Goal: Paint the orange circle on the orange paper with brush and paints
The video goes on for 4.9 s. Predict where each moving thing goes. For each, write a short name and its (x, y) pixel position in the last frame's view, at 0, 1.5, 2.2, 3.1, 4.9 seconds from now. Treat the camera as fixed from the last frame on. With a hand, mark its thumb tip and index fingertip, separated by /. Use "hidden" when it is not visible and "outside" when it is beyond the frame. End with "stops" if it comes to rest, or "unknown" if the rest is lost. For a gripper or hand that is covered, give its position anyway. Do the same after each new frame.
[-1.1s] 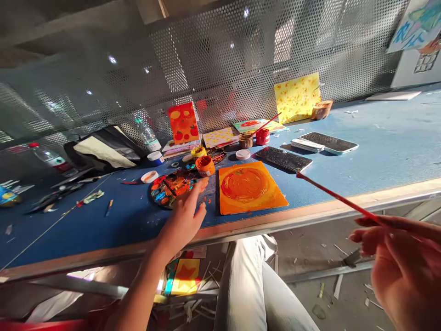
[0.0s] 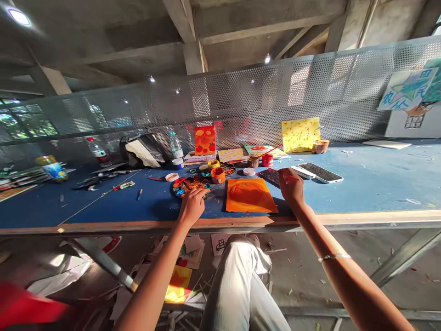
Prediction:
long red-handled paintbrush: hidden (251, 156) (223, 159) (225, 164) (224, 171)
left hand: (200, 197)/(211, 191) (209, 194)/(210, 189) (209, 196)/(210, 190) stops
right hand: (280, 172)/(277, 175) (245, 160)/(246, 166) (217, 163)/(222, 167) (220, 167)/(222, 170) (225, 177)/(221, 184)

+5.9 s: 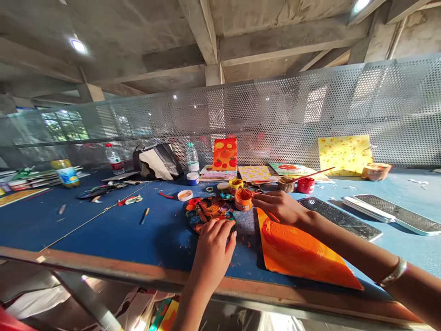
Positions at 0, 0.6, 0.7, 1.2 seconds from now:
long red-handled paintbrush: (281, 199) (331, 202) (335, 205) (428, 248)
left hand: (231, 232)/(236, 225) (232, 232)/(238, 225) (233, 232)/(239, 225) (253, 252)/(263, 246)

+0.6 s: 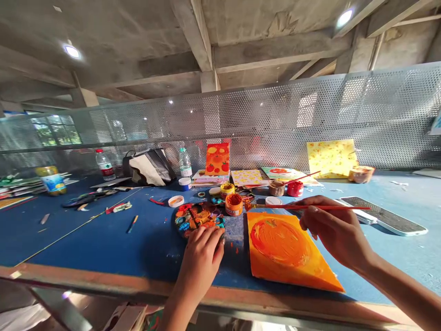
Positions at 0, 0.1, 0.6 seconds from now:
long red-handled paintbrush: (311, 207) (315, 209) (399, 250)
left hand: (220, 239)/(226, 231) (221, 239)/(227, 231) (239, 258)/(249, 252)
right hand: (307, 207)/(302, 204) (316, 211)/(311, 209) (378, 245)/(383, 248)

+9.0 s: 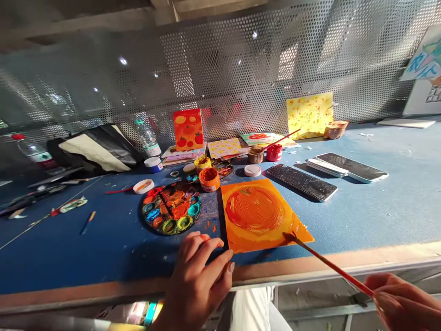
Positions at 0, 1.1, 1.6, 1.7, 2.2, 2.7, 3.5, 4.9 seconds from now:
long red-handled paintbrush: hidden hidden (339, 202) (340, 200) (341, 205) (353, 208) (354, 201) outside
left hand: (226, 260)/(236, 255) (149, 227)/(153, 205) (147, 192)/(139, 185) (146, 192)/(137, 187) (141, 192)/(134, 187) (131, 197)/(126, 186) (132, 195)/(125, 184) (134, 194)/(127, 188)

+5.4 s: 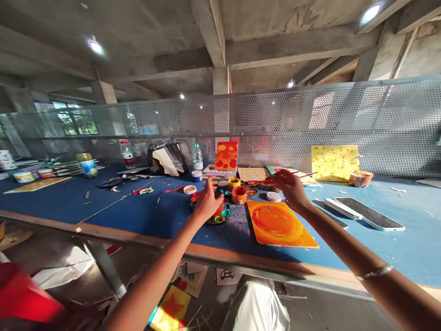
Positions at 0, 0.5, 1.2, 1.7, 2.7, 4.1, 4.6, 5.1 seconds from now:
long red-handled paintbrush: (281, 179) (272, 182) (260, 185) (271, 198) (300, 235) (301, 237) (302, 237) (311, 239)
left hand: (220, 195)/(215, 179) (249, 192)/(244, 177) (248, 197)/(244, 174) (247, 193)/(242, 179) (247, 234)/(255, 212) (251, 235)/(259, 215) stops

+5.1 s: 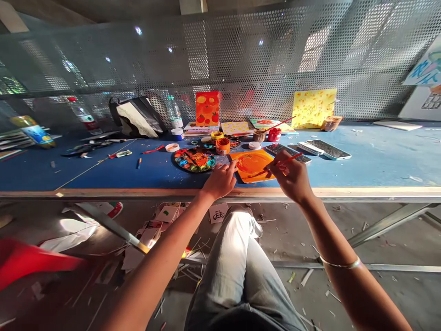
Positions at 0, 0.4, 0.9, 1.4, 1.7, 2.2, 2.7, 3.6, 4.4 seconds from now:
long red-handled paintbrush: (276, 166) (285, 163) (293, 165) (306, 161) (301, 161) (310, 161) (312, 160) (292, 121) hidden
right hand: (268, 164)/(275, 169) (273, 164)/(282, 169) (282, 165)/(291, 167) (291, 161)/(300, 165) (294, 160)/(304, 163) (298, 157)/(308, 161) (306, 157)/(315, 159) (281, 122)/(292, 120) unknown

